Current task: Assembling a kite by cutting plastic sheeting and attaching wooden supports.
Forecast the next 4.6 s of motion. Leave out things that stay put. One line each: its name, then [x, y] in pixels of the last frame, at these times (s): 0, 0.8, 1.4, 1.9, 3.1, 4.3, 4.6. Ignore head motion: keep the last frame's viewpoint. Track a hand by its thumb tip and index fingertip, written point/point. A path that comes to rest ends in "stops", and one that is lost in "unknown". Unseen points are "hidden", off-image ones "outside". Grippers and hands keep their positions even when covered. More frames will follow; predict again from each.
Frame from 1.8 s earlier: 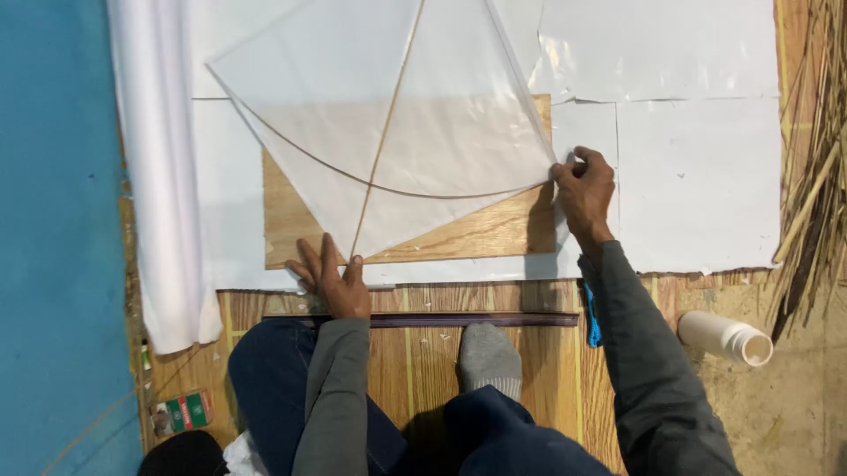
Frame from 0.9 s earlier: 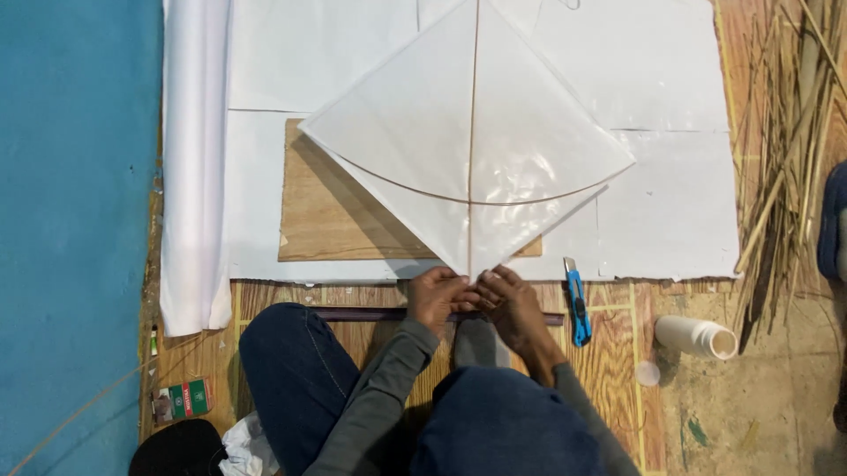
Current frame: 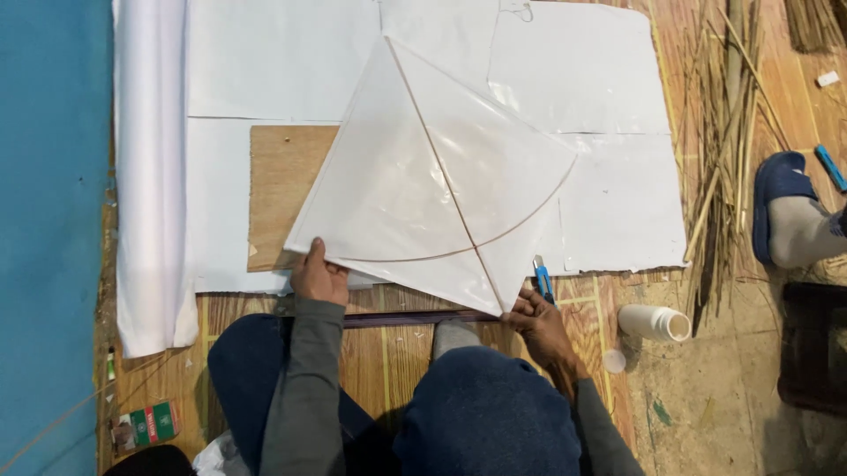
translucent white plastic kite with wooden spars: [443, 178] [382, 144] [391, 165] [385, 161] [357, 133] [375, 124] [375, 126]
blue utility knife: [544, 282] [544, 282] [544, 282] [544, 282] [544, 282] [514, 224] [506, 218]
left hand: [315, 243]/[317, 242] [418, 282]/[417, 289] [395, 274]/[393, 284] [319, 245]/[321, 250] [308, 238]/[310, 248] [492, 207]/[490, 199] [492, 204]/[487, 203]
right hand: [506, 320]/[513, 292] [425, 282]/[437, 274] [464, 285]/[469, 273] [484, 248]/[487, 230] [496, 302]/[500, 274] [508, 243]/[508, 236] [498, 235]/[503, 228]

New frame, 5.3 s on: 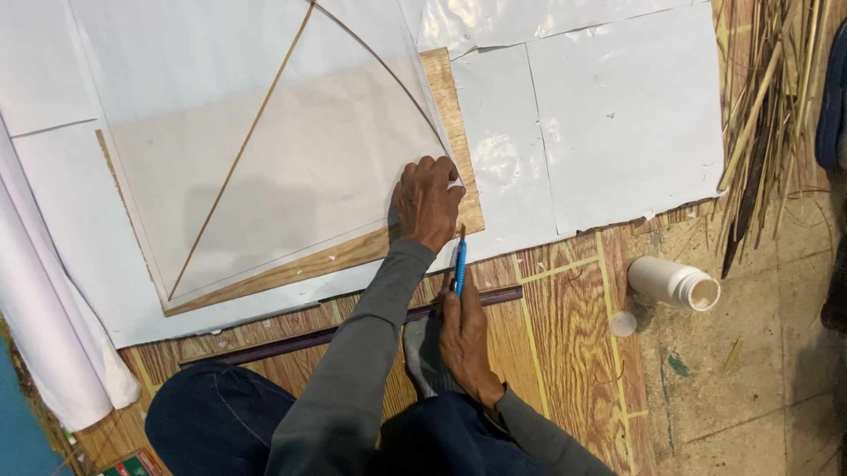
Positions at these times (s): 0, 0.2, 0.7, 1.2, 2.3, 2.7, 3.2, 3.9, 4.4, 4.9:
translucent white plastic kite with wooden spars: [266, 103] [268, 103] [270, 103] [269, 104] [274, 115] [271, 117] stops
blue utility knife: [461, 267] [471, 247] [470, 241] [485, 240] [505, 302] [487, 282] stops
left hand: [456, 188]/[452, 183] [458, 179]/[451, 180] [459, 186]/[455, 180] [456, 188]/[453, 181] [161, 298]/[141, 293] [161, 303]/[152, 293] [164, 300]/[151, 289] [162, 295]/[136, 289] [399, 238]/[403, 220] [397, 221]/[396, 223]
right hand: [451, 295]/[454, 260] [465, 271]/[467, 243] [465, 265]/[470, 238] [477, 265]/[483, 238] [513, 299]/[548, 269] [467, 223]/[480, 188] [464, 215]/[473, 184] [460, 201]/[476, 176] [463, 199]/[480, 176] [437, 219]/[452, 176]

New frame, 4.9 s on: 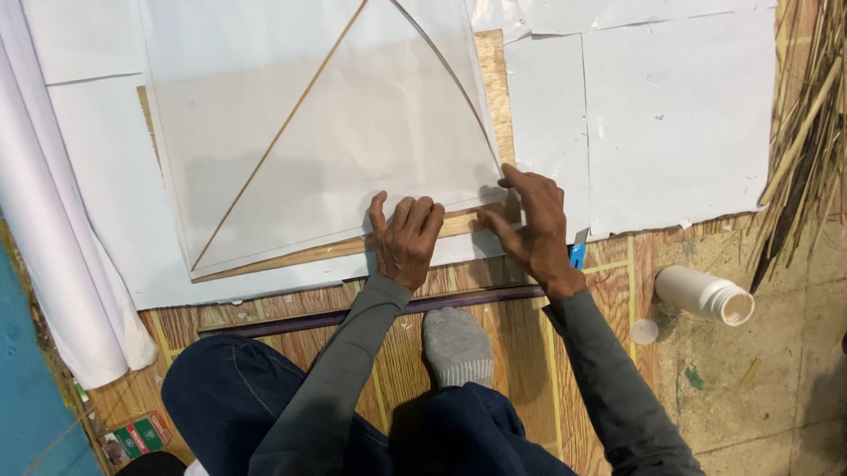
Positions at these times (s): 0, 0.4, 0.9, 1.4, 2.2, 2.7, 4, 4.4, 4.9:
left hand: [435, 206]/[435, 208] [433, 210]/[433, 212] [433, 204]/[422, 212] [433, 199]/[422, 211] [425, 208]/[412, 215] [389, 209]/[379, 223] [415, 193]/[404, 207] [364, 208]/[352, 226] [365, 205]/[349, 222]
right hand: [479, 208]/[502, 165] [499, 200]/[485, 180] [500, 195]/[503, 159] [502, 189]/[523, 151] [458, 234]/[473, 192] [458, 233]/[474, 191] [429, 231]/[445, 183] [427, 229]/[444, 181] [369, 256]/[379, 205]

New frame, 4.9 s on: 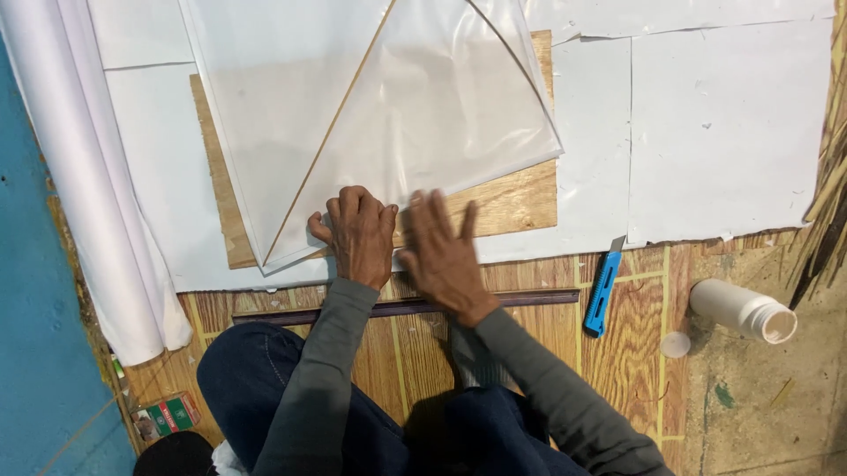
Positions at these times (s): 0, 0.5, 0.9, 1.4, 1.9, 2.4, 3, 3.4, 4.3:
translucent white plastic kite with wooden spars: [361, 66] [363, 60] [378, 49] [380, 51] [377, 50] [376, 50] [392, 29] [392, 27] [382, 40]
left hand: [396, 199]/[379, 215] [411, 194]/[399, 206] [433, 192]/[415, 200] [391, 203]/[380, 219] [384, 203]/[372, 215] [386, 203]/[374, 215] [384, 213]/[375, 227] [365, 220]/[361, 234] [340, 243]/[347, 248]
right hand: [397, 250]/[410, 200] [473, 212]/[483, 171] [448, 223]/[460, 173] [449, 223]/[458, 176] [429, 228]/[438, 180] [405, 247]/[409, 196] [444, 211]/[452, 162] stops

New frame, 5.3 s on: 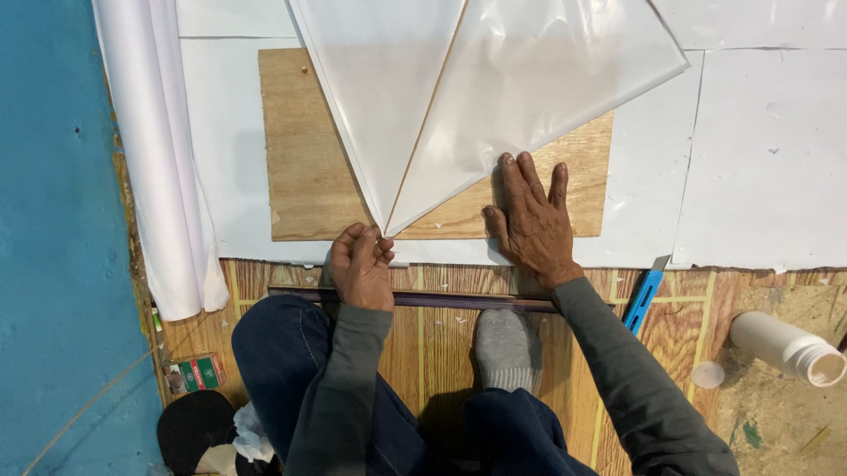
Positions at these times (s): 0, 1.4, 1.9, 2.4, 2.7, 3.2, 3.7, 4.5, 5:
left hand: [369, 232]/[360, 226] [375, 227]/[358, 222] [404, 217]/[393, 220] [398, 219]/[384, 218] [390, 216]/[382, 216] [384, 216]/[382, 214] [376, 217]/[382, 212] [379, 227]/[386, 213] [383, 220]/[389, 216]
right hand: [489, 207]/[504, 159] [487, 207]/[503, 160] [488, 208]/[501, 162] [488, 209]/[502, 161] [456, 224]/[482, 170] [453, 228]/[475, 179] [392, 263]/[400, 214] [531, 177]/[573, 122] [393, 264]/[410, 211]

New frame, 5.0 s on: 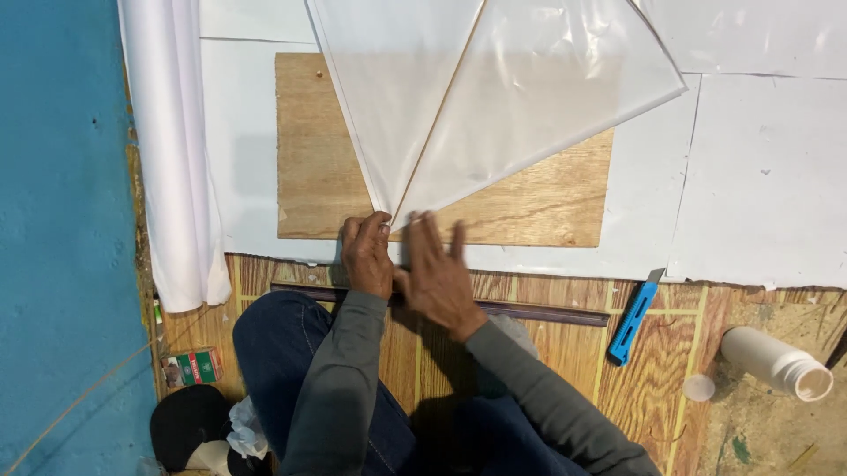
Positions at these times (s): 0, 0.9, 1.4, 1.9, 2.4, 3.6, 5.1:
translucent white plastic kite with wooden spars: [468, 44] [463, 59] [451, 90] [453, 99] [452, 100] [453, 102] [446, 105]
left hand: [383, 222]/[389, 218] [394, 229]/[386, 208] [399, 235]/[397, 235] [407, 237]/[394, 226] [431, 249]/[421, 241] [438, 255]/[441, 236] [447, 269]/[462, 249]
right hand: [392, 265]/[410, 214] [457, 217]/[438, 182] [464, 244]/[458, 204] [509, 243]/[503, 213] [601, 233]/[598, 201] [584, 252]/[596, 227] [750, 392]/[802, 387]

